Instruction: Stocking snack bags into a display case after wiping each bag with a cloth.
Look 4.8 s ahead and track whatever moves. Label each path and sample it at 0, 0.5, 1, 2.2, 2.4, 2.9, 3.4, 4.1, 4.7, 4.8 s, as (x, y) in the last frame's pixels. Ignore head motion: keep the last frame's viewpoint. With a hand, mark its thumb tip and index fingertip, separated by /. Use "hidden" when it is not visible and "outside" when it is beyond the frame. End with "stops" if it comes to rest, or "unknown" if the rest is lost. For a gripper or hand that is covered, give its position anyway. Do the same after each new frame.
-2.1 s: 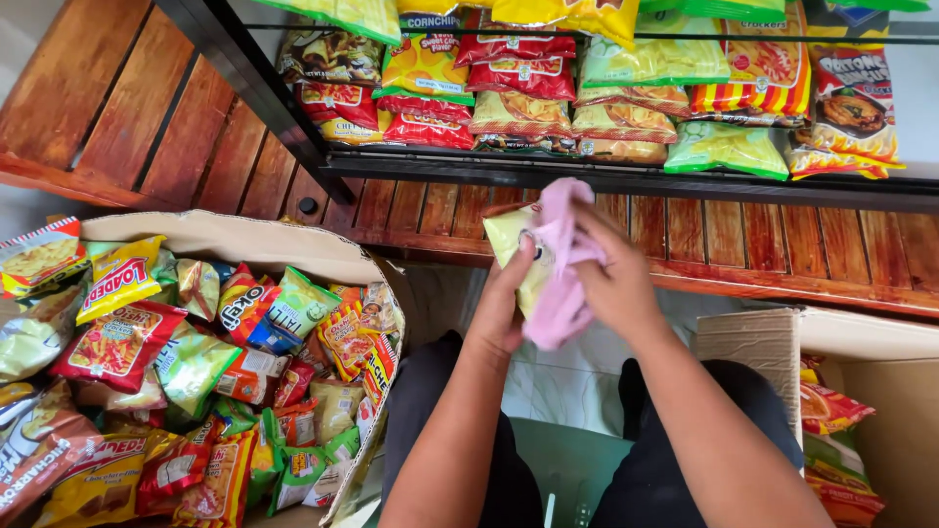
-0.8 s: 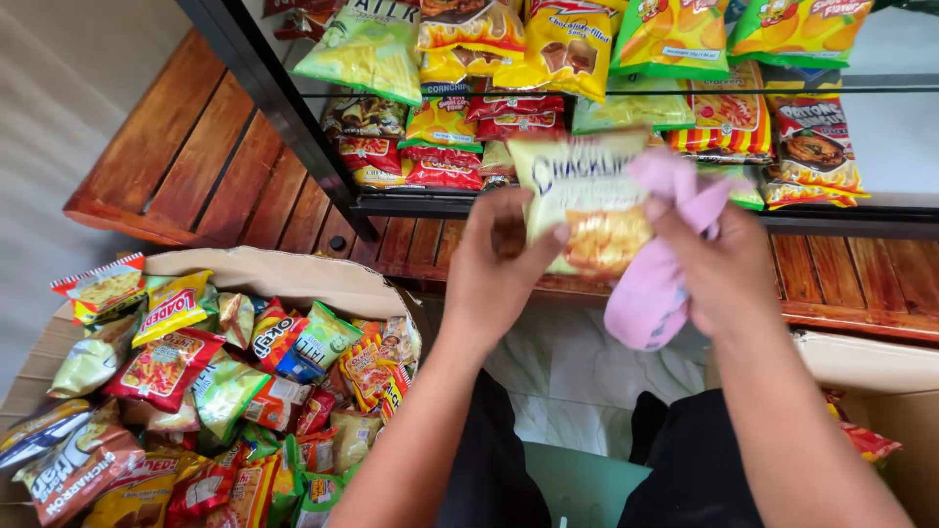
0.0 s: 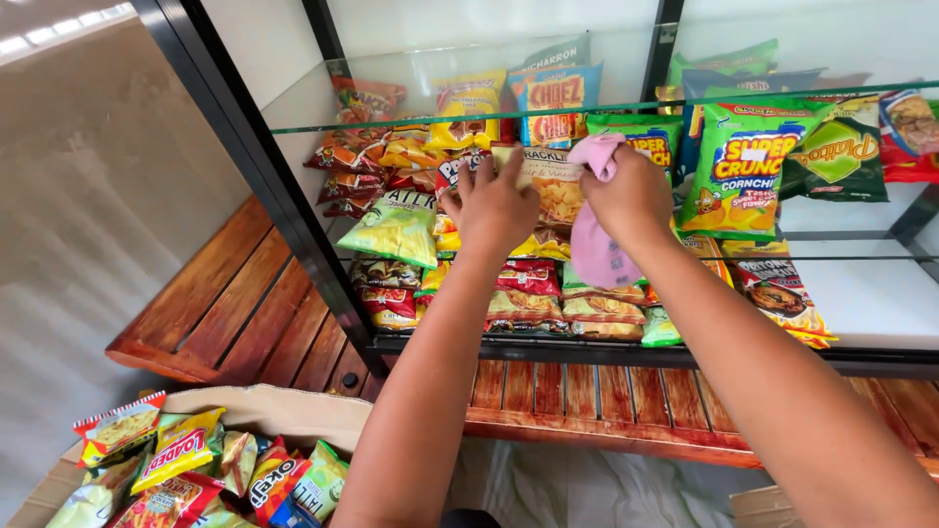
pink cloth: (599, 220) (587, 230) (618, 250) (383, 521) outside (288, 494) (312, 416) (623, 406) (608, 451) (626, 443)
red and yellow Ri-Chee bag: outside outside outside outside outside outside (278, 471) (612, 473) (650, 501) (648, 488)
left hand: (529, 189)/(513, 142) (530, 189)/(515, 156) (535, 210)/(502, 181) outside outside (303, 512)/(313, 494) (320, 441)/(325, 421) (601, 439)/(602, 420) (660, 518)/(652, 471) (669, 506)/(628, 440)
right hand: (584, 173)/(598, 159) (569, 192)/(556, 162) (614, 207)/(615, 178) (347, 515)/(342, 508) outside outside/(294, 490) (325, 426)/(323, 406) (620, 421)/(624, 399) (615, 452)/(619, 433) (625, 430)/(652, 433)

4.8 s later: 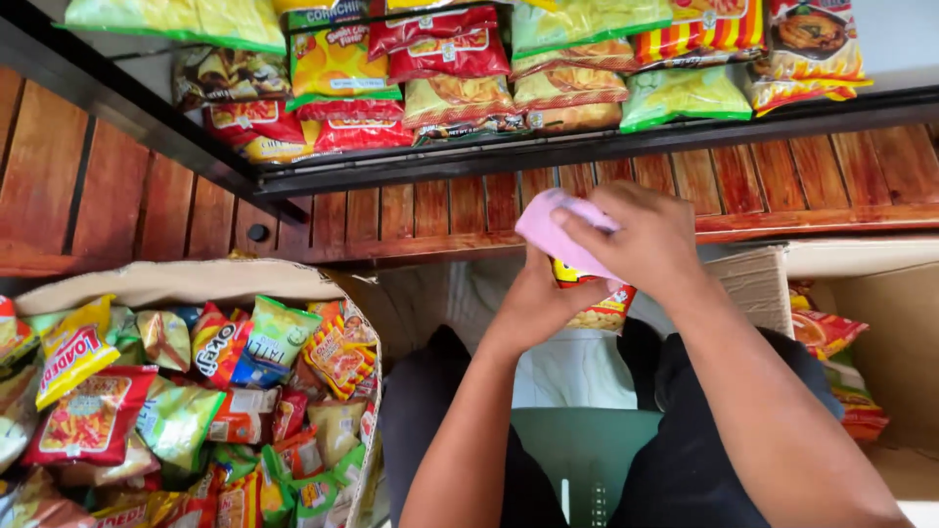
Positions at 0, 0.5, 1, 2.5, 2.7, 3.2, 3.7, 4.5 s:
pink cloth: (562, 230) (654, 199) (694, 227) (587, 243) (577, 206) (596, 213) (614, 196) (642, 283)
red and yellow Ri-Chee bag: (593, 290) (571, 276) (567, 277) (540, 248) (540, 247) (560, 258) (590, 266) (574, 228)
left hand: (609, 285)/(563, 222) (581, 284)/(568, 244) (555, 251)/(550, 241) (544, 242)/(532, 215) (530, 236)/(563, 217) (568, 256)/(566, 224) (607, 268)/(581, 210) (562, 262)/(558, 223)
right hand: (561, 216)/(593, 211) (679, 157)/(671, 188) (757, 261)/(779, 197) (572, 253)/(577, 211) (577, 244)/(571, 209) (579, 237)/(591, 183) (616, 196)/(594, 204) (597, 269)/(585, 242)

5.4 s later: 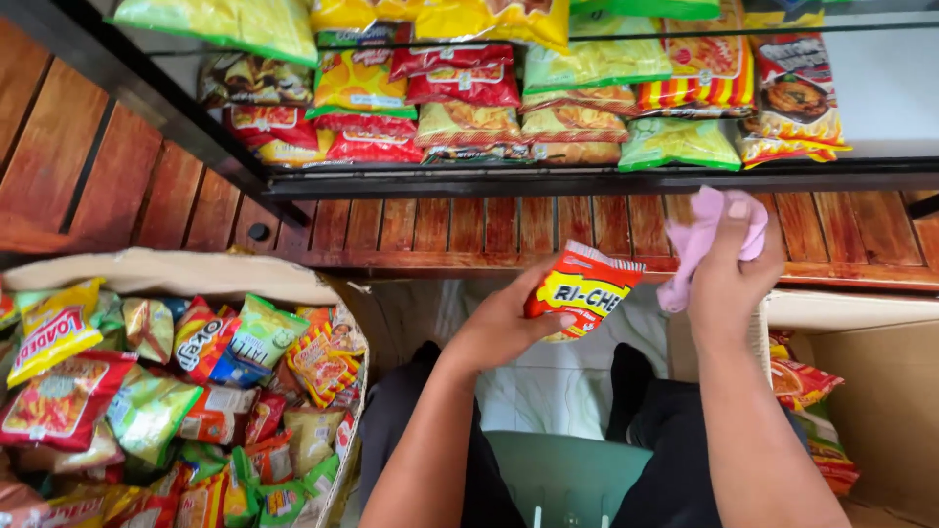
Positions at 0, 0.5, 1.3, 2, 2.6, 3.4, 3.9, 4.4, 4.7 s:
pink cloth: (707, 238) (627, 246) (633, 245) (681, 251) (339, 77) outside outside (312, 79) (286, 311)
red and yellow Ri-Chee bag: (582, 292) (590, 318) (594, 314) (556, 284) outside outside outside hidden hidden
left hand: (572, 323)/(564, 258) (584, 343)/(579, 298) (582, 339)/(573, 299) (531, 299)/(508, 244) outside outside outside (160, 48)/(79, 16) (230, 299)/(223, 290)
right hand: (728, 211)/(713, 213) (628, 225)/(629, 231) (635, 223)/(631, 232) (701, 211)/(688, 218) (235, 56)/outside outside outside (231, 0)/outside (220, 298)/(240, 261)

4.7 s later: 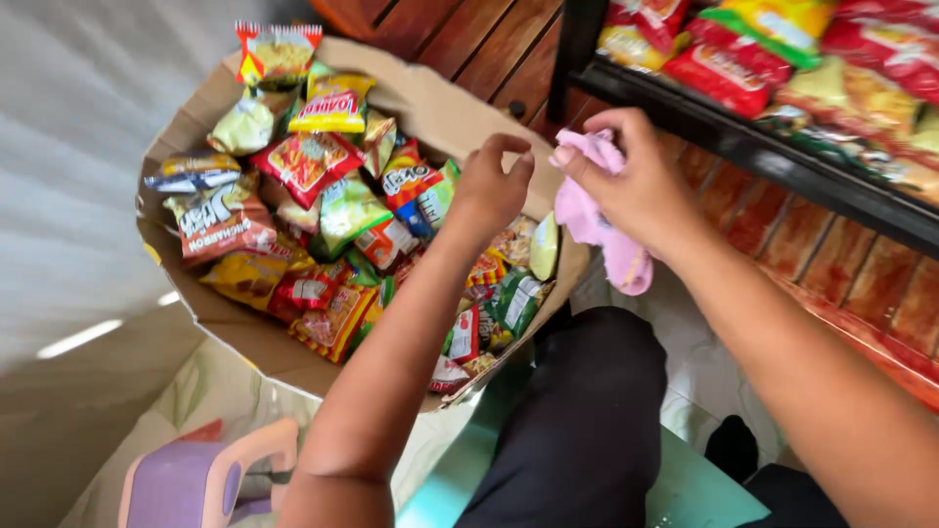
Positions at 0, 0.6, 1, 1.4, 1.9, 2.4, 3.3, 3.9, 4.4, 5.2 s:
pink cloth: (599, 208) (538, 249) (472, 187) (680, 145) outside (914, 398) outside outside (866, 402) (898, 346)
cream Oishi Cracklings bag: (544, 246) (520, 227) (500, 211) (609, 199) (904, 422) (839, 447) (828, 360) (852, 372) (865, 333) (829, 355)
left hand: (529, 158)/(521, 145) (554, 273)/(549, 260) (458, 195)/(495, 204) (611, 208)/(611, 173) (887, 410)/(897, 376) (864, 474)/(876, 430) (829, 353)/(844, 341) (829, 341)/(851, 344) (872, 354)/(840, 303) (847, 352)/(855, 317)
right hand: (561, 158)/(588, 133) (509, 226)/(510, 205) (465, 229)/(464, 169) (674, 170)/(703, 118) outside (861, 401)/(910, 393) (930, 365)/outside outside (839, 417)/(879, 394) (847, 382)/(892, 353)

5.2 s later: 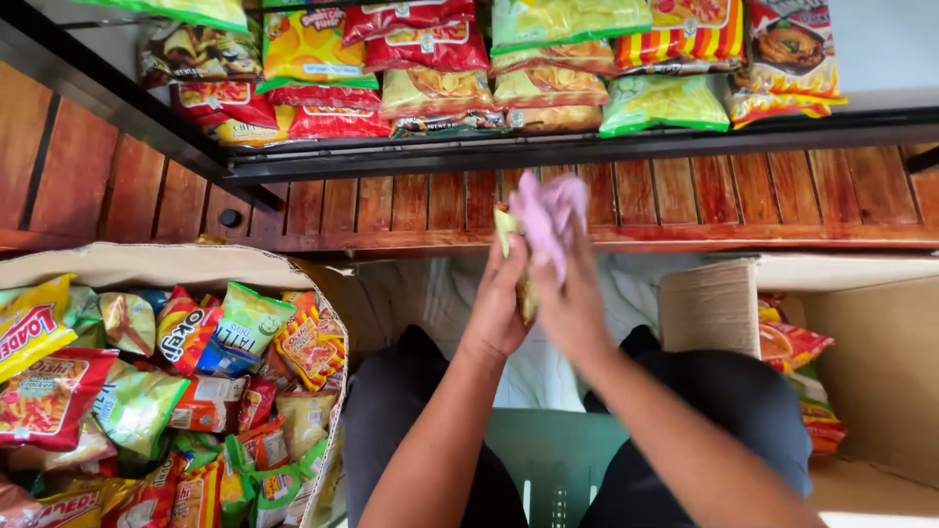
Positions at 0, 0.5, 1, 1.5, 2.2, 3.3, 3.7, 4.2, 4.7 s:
pink cloth: (550, 217) (552, 247) (555, 255) (638, 256) (627, 197) outside outside outside outside
cream Oishi Cracklings bag: (515, 257) (506, 240) (526, 243) (564, 217) (490, 91) outside outside outside outside
left hand: (523, 245)/(524, 212) (514, 245)/(519, 217) (487, 237)/(523, 202) (527, 241)/(528, 220) (426, 115)/(383, 83) outside outside outside outside
right hand: (540, 266)/(555, 223) (521, 284)/(535, 240) (515, 281)/(550, 220) (599, 234)/(601, 209) (596, 184)/(609, 128) outside outside outside outside

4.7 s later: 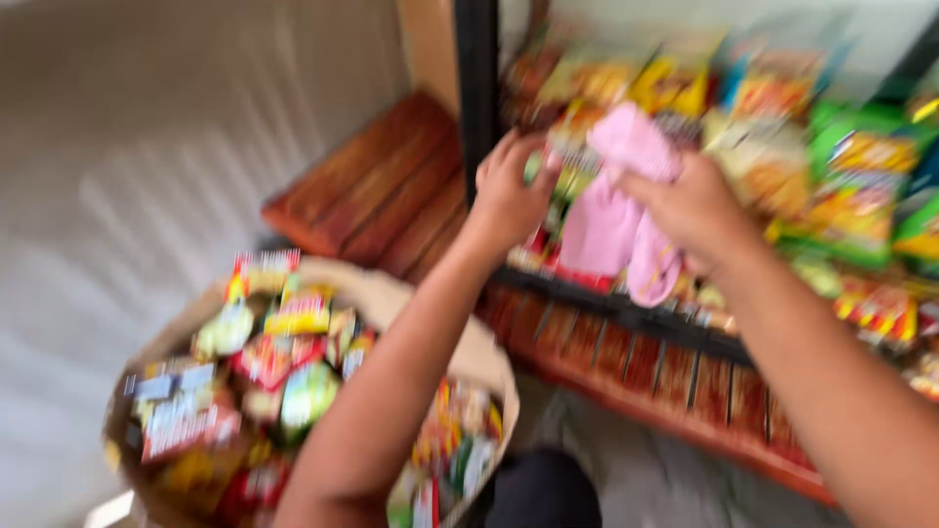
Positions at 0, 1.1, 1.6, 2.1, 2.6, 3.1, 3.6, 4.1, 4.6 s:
pink cloth: (624, 205) (417, 405) (391, 362) (552, 352) (816, 503) (818, 508) (824, 514) (704, 519) outside
red Okeji snack bag: hidden (379, 399) (374, 382) (527, 365) (730, 417) (702, 471) outside outside outside
left hand: (555, 166)/(540, 141) (367, 401)/(366, 410) (380, 370)/(376, 347) (525, 351)/(540, 331) (648, 408)/(680, 394) (727, 486)/(699, 437) outside/(746, 487) outside outside/(703, 509)
right hand: (620, 180)/(618, 178) (405, 395)/(402, 383) (378, 356)/(381, 325) (548, 317)/(558, 292) (814, 452)/(800, 423) (839, 492)/(826, 479) (844, 497)/(842, 506) (699, 522)/(703, 502) (875, 492)/(862, 491)

